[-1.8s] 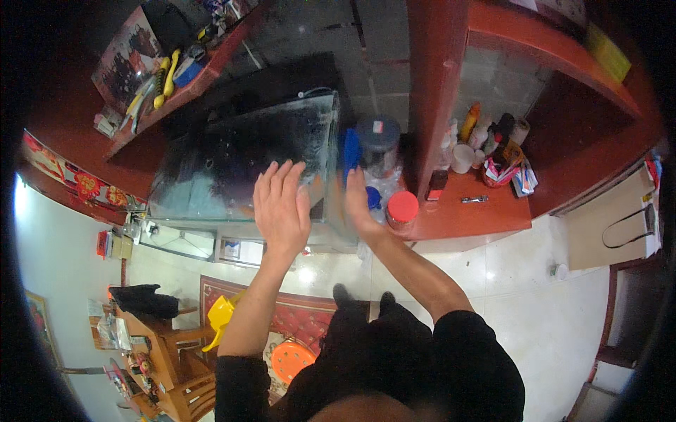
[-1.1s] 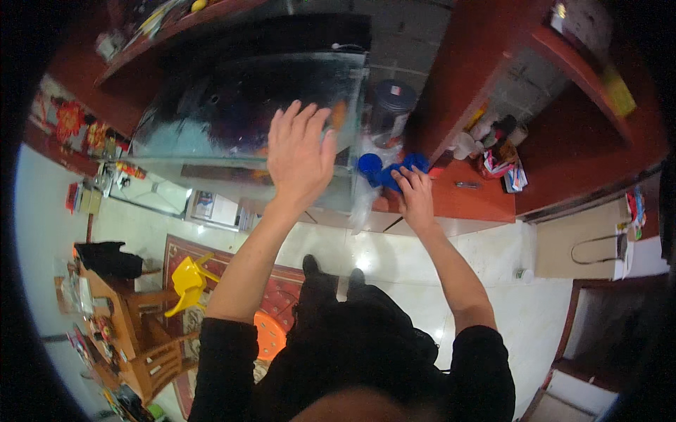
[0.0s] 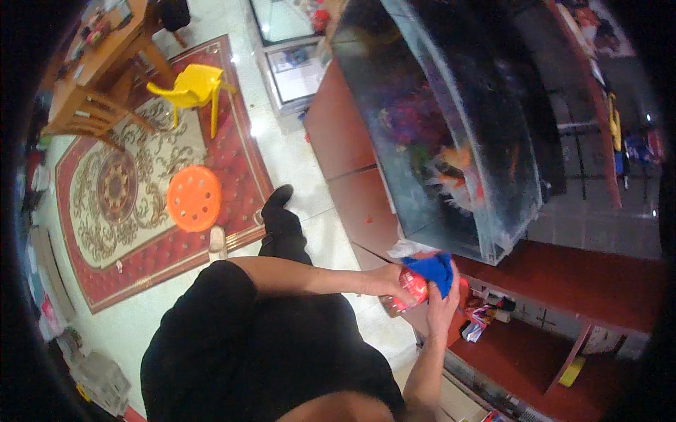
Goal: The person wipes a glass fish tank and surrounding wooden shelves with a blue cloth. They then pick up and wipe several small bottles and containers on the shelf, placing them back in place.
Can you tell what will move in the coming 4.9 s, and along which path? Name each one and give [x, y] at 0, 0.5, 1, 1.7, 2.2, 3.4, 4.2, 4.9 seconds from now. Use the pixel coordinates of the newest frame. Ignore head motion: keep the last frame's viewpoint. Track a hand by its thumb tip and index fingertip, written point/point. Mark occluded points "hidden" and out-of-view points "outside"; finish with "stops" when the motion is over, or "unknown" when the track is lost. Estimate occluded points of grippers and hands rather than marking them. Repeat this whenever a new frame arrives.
blue cloth: [434, 270] [446, 248] [391, 214] [417, 304] [495, 300] hidden [546, 244] [564, 188]
jar with red lid: [412, 288] [418, 226] [442, 250] [442, 286] [453, 271] stops
left hand: [411, 304]/[420, 287] [427, 256]/[416, 222] [428, 282]/[430, 222] [414, 302]/[425, 255] [436, 277]/[443, 248] [395, 264]/[407, 247] [434, 304]/[451, 301] [497, 235]/[516, 232]
right hand: [428, 282]/[447, 261] [443, 245]/[452, 226] [434, 271]/[412, 251] [426, 303]/[413, 281] [487, 299]/[483, 292] [457, 236]/[459, 226] [561, 258]/[562, 249] [549, 182]/[562, 177]

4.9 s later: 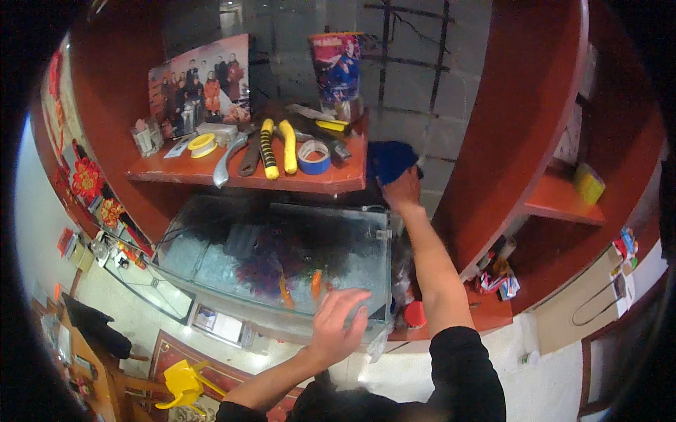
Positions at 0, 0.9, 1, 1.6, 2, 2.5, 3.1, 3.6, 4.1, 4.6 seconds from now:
blue cloth: [393, 161] [456, 110] [438, 103] [457, 49] [446, 41] outside [376, 68] [393, 40] [468, 32] outside
colorful printed cup with orange rim: [337, 70] [337, 70] [337, 70] [337, 70] [344, 64] [343, 66] [295, 28] [310, 36] [330, 51] [340, 69]
left hand: [363, 310]/[366, 295] [338, 309]/[340, 294] [338, 304]/[340, 290] [314, 146]/[316, 120] [337, 58]/[333, 29] [339, 58]/[330, 45] [290, 7]/outside [308, 21]/[295, 12] [334, 33]/[324, 22] [340, 56]/[343, 38]
right hand: [381, 178]/[381, 160] [425, 110]/[444, 101] [405, 109]/[419, 96] [427, 54]/[441, 45] [426, 59]/[437, 46] outside [379, 100]/[389, 94] [388, 79]/[390, 71] [447, 40]/[457, 45] outside

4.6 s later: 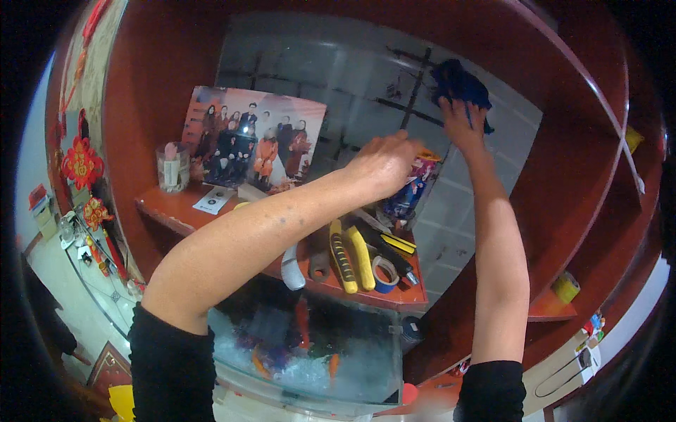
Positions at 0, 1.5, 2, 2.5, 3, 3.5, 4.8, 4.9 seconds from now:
blue cloth: [461, 87] [325, 67] [328, 31] [261, 65] [416, 73] [509, 158] [478, 274] [507, 202]
left hand: [409, 168]/[414, 150] [138, 127]/[147, 104] [139, 129]/[147, 107] [137, 132]/[142, 111] [130, 137]/[138, 115] [159, 159]/[171, 136] outside/[470, 420] outside/[463, 416]
right hand: [442, 101]/[451, 96] [327, 89]/[334, 79] [307, 46]/[323, 32] [278, 86]/[265, 86] [417, 93]/[427, 87] [492, 158]/[515, 152] [493, 274]/[495, 267] [518, 208]/[520, 195]

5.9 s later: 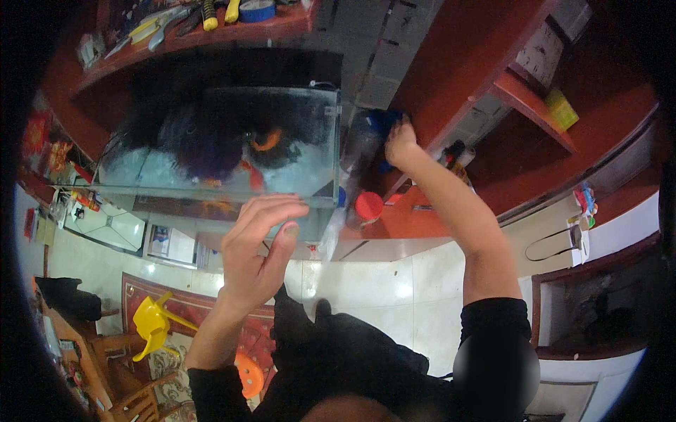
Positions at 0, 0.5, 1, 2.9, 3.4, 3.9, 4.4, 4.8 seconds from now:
blue cloth: [384, 127] [373, 184] [395, 216] [400, 202] [370, 220] [390, 224] [395, 213] [417, 186]
small dark red box: hidden hidden hidden [388, 189] [388, 189] [388, 189] [396, 192] [403, 193]
left hand: [292, 225]/[300, 208] [229, 265]/[232, 255] [248, 294]/[250, 285] [392, 287]/[391, 282] [395, 290]/[395, 285] [392, 233]/[385, 223] [392, 201]/[379, 191] [408, 198]/[388, 190]
right hand: [391, 143]/[393, 131] [390, 195]/[387, 189] [385, 234]/[388, 224] [400, 222]/[396, 215] [376, 237]/[373, 229] [398, 236]/[397, 231] [399, 198]/[392, 195] [418, 208]/[408, 193]

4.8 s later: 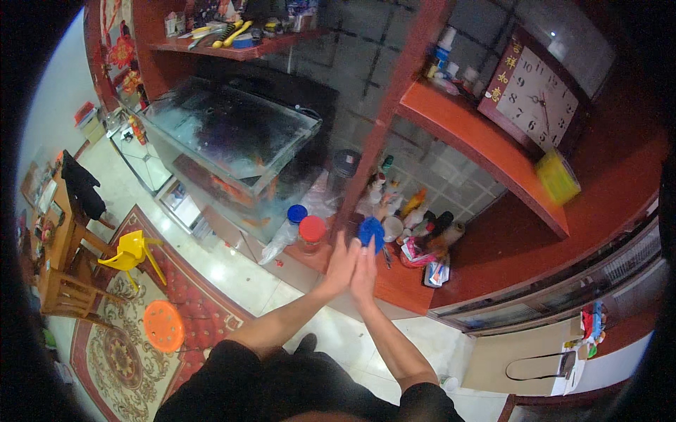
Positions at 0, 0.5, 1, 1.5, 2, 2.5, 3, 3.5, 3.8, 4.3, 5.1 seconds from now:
blue cloth: [371, 233] [213, 250] [244, 305] [189, 250] [198, 315] [315, 304] [392, 261] [367, 195] [401, 211] [411, 246] [325, 267]
small dark red box: [350, 231] [228, 234] [178, 269] [178, 285] [155, 280] [282, 283] [350, 235] [352, 231] hidden hidden [349, 236]
clear water bottle with white cap: [371, 211] [371, 211] [371, 211] [371, 211] [371, 211] [371, 211] [371, 211] [375, 221] [378, 227] [375, 238] [281, 234]
left hand: [354, 239]/[346, 228] [252, 246]/[226, 228] [199, 274]/[169, 267] [200, 296]/[169, 275] [167, 286]/[155, 277] [290, 294]/[281, 271] [351, 245]/[340, 233] [353, 244]/[341, 230] [377, 260]/[355, 236] [388, 271]/[355, 238] [294, 256]/[276, 237]
right hand: [360, 253]/[362, 238] [254, 243]/[240, 238] [222, 263]/[219, 265] [194, 243]/[196, 239] [196, 304]/[193, 300] [317, 295]/[317, 283] [397, 256]/[397, 247] [365, 204]/[380, 188] [395, 215]/[409, 202] [397, 254]/[384, 252] [310, 292]/[320, 259]

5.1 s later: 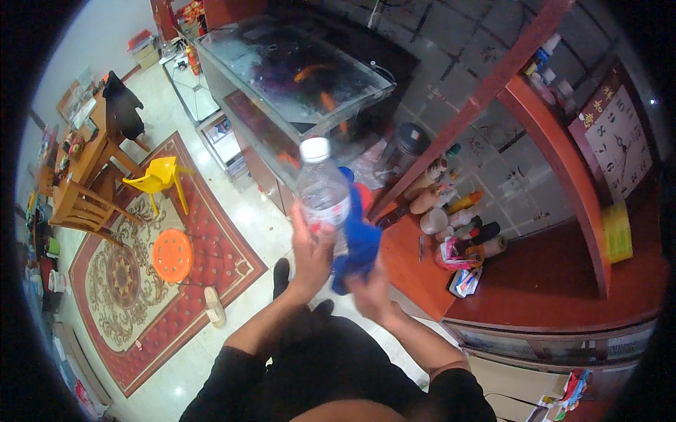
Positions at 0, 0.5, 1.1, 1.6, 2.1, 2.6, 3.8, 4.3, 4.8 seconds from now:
blue cloth: [359, 245] [384, 233] [359, 286] [360, 292] [376, 286] [382, 294] [423, 307] [421, 269] [383, 206]
clear water bottle with white cap: [322, 195] [349, 243] [364, 134] [381, 145] stops
cream bottle with pink pump: [425, 200] [425, 200] [425, 200] [425, 200] [425, 200] [426, 200] [458, 251] [440, 216] [382, 157]
left hand: [331, 225]/[315, 196] [366, 262]/[340, 229] [382, 159]/[350, 124] [386, 155]/[370, 136] [371, 154]/[360, 141] [428, 229]/[424, 214] [444, 262]/[440, 232] [434, 216]/[438, 195] [374, 188]/[401, 183]
right hand: [336, 267]/[356, 234] [377, 246]/[371, 237] [365, 280]/[361, 278] [368, 286]/[362, 284] [384, 282]/[379, 281] [396, 286]/[387, 283] [481, 235]/[462, 230] [423, 262]/[426, 253] [348, 247]/[366, 232]

